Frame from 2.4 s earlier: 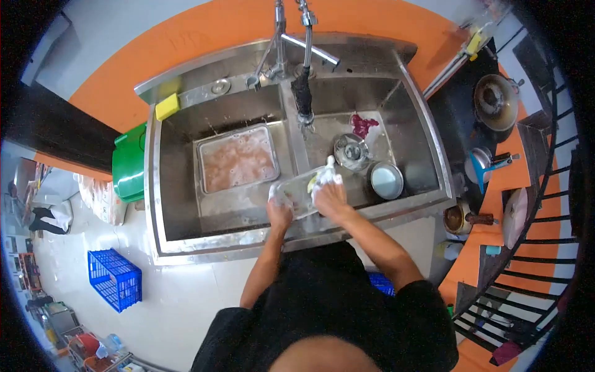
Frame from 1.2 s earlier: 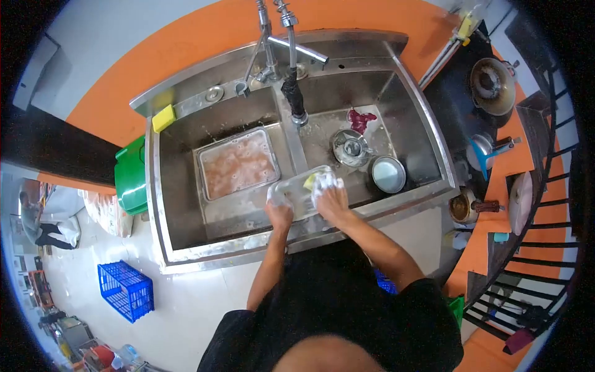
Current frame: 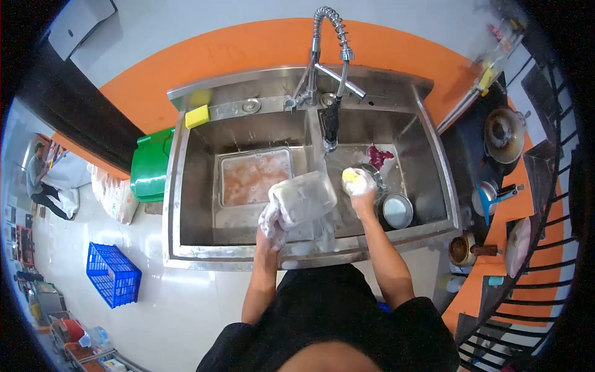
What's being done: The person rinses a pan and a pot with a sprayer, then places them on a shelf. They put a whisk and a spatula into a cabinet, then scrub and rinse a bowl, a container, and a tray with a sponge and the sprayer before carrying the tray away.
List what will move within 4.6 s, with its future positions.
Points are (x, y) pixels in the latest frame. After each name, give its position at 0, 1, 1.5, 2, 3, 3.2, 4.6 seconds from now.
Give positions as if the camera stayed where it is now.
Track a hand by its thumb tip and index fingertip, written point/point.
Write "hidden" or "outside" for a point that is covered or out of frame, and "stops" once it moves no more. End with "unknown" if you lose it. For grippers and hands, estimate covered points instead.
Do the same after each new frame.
clear plastic container: (303, 199) (291, 198) (296, 192) (296, 193) (329, 223) (328, 223) (331, 229)
soapy yellow sponge: (352, 177) (292, 188) (298, 180) (317, 164) (309, 229) (312, 220) (318, 221)
left hand: (279, 204)/(285, 193) (290, 209)/(294, 202) (294, 196)/(297, 190) (278, 188)/(285, 179) (305, 233)/(305, 220) (304, 230)/(304, 217) (307, 231)/(308, 216)
right hand: (343, 184)/(346, 175) (291, 190)/(288, 183) (300, 184)/(299, 169) (306, 175)/(307, 163) (314, 231)/(310, 226) (321, 226)/(321, 221) (322, 235)/(323, 238)

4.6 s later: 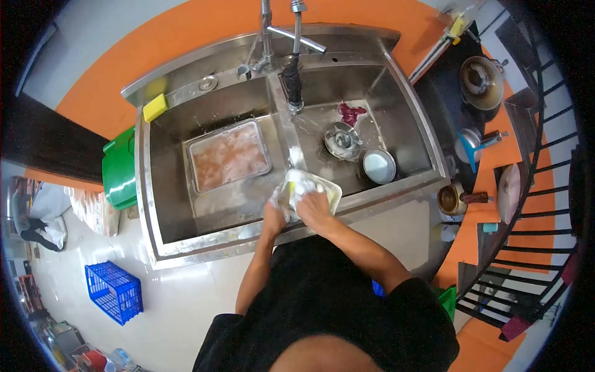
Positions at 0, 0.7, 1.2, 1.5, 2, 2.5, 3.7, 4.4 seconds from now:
clear plastic container: (311, 195) (340, 140) stops
soapy yellow sponge: (297, 189) (392, 144) (373, 174) (382, 173) (393, 177) (379, 173) (262, 167) (314, 151)
rectangular metal tray: (229, 155) (229, 155) (229, 155) (229, 155) (216, 159) (196, 153) (282, 184) (284, 187)
left hand: (287, 202)/(285, 185) (326, 142)/(321, 136) (238, 176)/(237, 174) (203, 187)/(198, 191) (187, 194)/(190, 188) (170, 198)/(162, 181) (231, 232)/(229, 221) (237, 234)/(224, 222)
right hand: (303, 203)/(305, 206) (391, 145)/(392, 144) (368, 178)/(371, 176) (375, 173)/(377, 172) (386, 173)/(388, 173) (377, 185)/(378, 183) (266, 189)/(269, 183) (303, 176)/(306, 174)

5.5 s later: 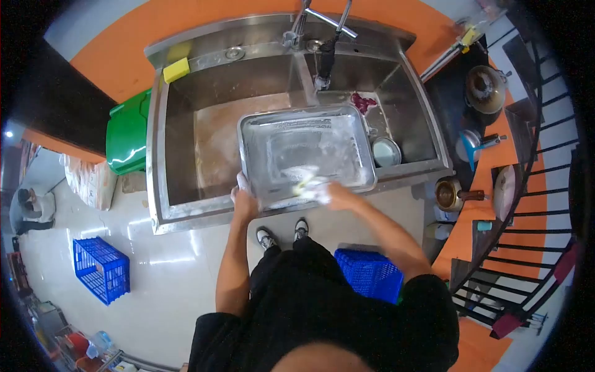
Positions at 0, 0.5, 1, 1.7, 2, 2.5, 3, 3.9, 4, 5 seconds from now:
soapy yellow sponge: (306, 188) (354, 170) (289, 140) (305, 125) (339, 146) (376, 140) (236, 86) (257, 60) (241, 60) (254, 44)
rectangular metal tray: (307, 154) (303, 155) (307, 156) (308, 157) (308, 151) (299, 145) (222, 140) (221, 137) (217, 141) (226, 117)
left hand: (257, 189)/(244, 170) (254, 193)/(247, 174) (256, 189)/(249, 176) (259, 199)/(250, 174) (267, 206)/(265, 191) (252, 196)/(257, 184) (186, 155)/(188, 142) (203, 107)/(205, 102) (208, 98)/(210, 95) (190, 107)/(194, 99)
right hand: (317, 195)/(304, 190) (359, 184)/(353, 178) (292, 157)/(293, 155) (300, 148)/(302, 146) (332, 166)/(335, 167) (358, 152)/(370, 138) (227, 101)/(236, 89) (262, 52)/(261, 55) (246, 55)/(249, 52) (252, 49)/(248, 42)

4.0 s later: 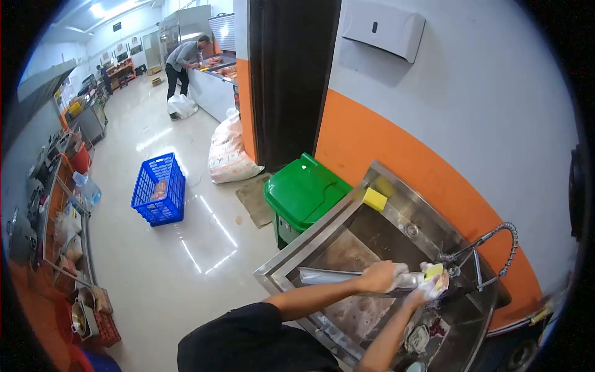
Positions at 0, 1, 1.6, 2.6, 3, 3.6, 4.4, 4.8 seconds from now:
soapy yellow sponge: (433, 273) (443, 267) (404, 275) (414, 290) (442, 325) (406, 359) stops
rectangular metal tray: (358, 282) (403, 288) (418, 277) (360, 264) (369, 321) (376, 302) (372, 286) (368, 285)
black faucet sprayer: (451, 295) (451, 295) (451, 295) (451, 295) (451, 295) (449, 292) (430, 287) (411, 291)
left hand: (403, 276)/(403, 272) (400, 279)/(402, 274) (410, 262)/(411, 256) (293, 239)/(293, 232) (309, 288)/(313, 295) (343, 298)/(342, 298) (354, 293)/(346, 288) (348, 293)/(341, 292)
right hand: (436, 271)/(437, 267) (439, 266)/(441, 259) (410, 272)/(408, 264) (426, 272)/(424, 267) (448, 320)/(448, 317) (448, 291)/(451, 284) (455, 271)/(445, 273) (437, 270)/(427, 279)

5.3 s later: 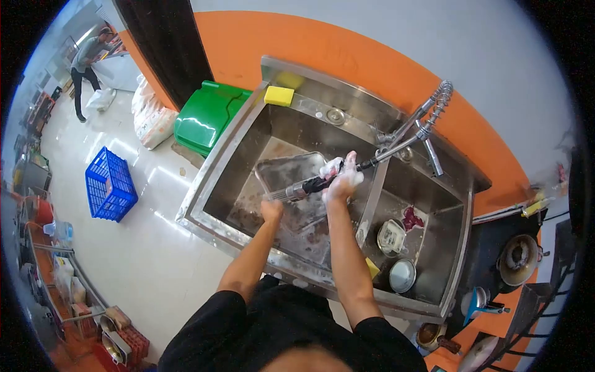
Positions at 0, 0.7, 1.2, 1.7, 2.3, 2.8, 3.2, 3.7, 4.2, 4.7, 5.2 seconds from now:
rectangular metal tray: (296, 188) (291, 203) (273, 211) (274, 208) (274, 207) (284, 184) (299, 185) (304, 169) (288, 182) (293, 206) (282, 205)
black faucet sprayer: (316, 185) (325, 180) (320, 189) (333, 197) (313, 190) (314, 180) (336, 176) (332, 176) (350, 173) (323, 186) (305, 194)
left hand: (279, 198)/(272, 200) (279, 202)/(296, 192) (267, 217)/(277, 197) (254, 208)/(232, 187) (235, 198)/(240, 193) (285, 175)/(288, 173) (280, 190)/(280, 194) (281, 182)/(275, 191) (255, 198)/(244, 209) (270, 203)/(263, 204) (269, 216)/(265, 213)
right hand: (359, 151)/(343, 169) (374, 147)/(356, 163) (356, 152)/(344, 168) (366, 162)/(355, 179) (359, 154)/(343, 170) (363, 148)/(346, 165) (378, 155)/(363, 166) (378, 156)/(357, 167) (394, 160)/(375, 166) (373, 158)/(355, 172) (348, 153)/(335, 169)

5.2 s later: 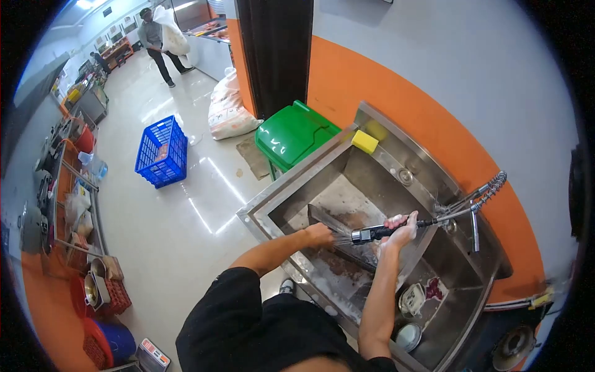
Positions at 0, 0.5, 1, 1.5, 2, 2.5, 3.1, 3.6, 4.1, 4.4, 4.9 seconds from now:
rectangular metal tray: (342, 237) (346, 242) (341, 239) (352, 233) (357, 226) (362, 216) (354, 217) (361, 216) (359, 220) stops
black faucet sprayer: (376, 233) (377, 228) (379, 229) (394, 227) (403, 220) (386, 224) (393, 245) (405, 242) (375, 240) (405, 236) (408, 240)
left hand: (328, 243)/(324, 239) (329, 244)/(327, 240) (311, 226)/(307, 224) (332, 231)/(330, 217) (319, 227)/(323, 214) (323, 221)/(327, 205) (318, 225)/(321, 208) (325, 226)/(325, 216) (340, 225)/(344, 223) (338, 229)/(343, 229) (324, 239)/(324, 230)
right hand: (419, 211)/(406, 220) (418, 210)/(405, 219) (420, 210)/(407, 218) (432, 218)/(417, 225) (437, 218)/(422, 220) (431, 215)/(413, 221) (426, 227)/(413, 234) (433, 230)/(419, 235) (427, 229)/(408, 234) (440, 227)/(423, 232) (444, 236)/(427, 237)

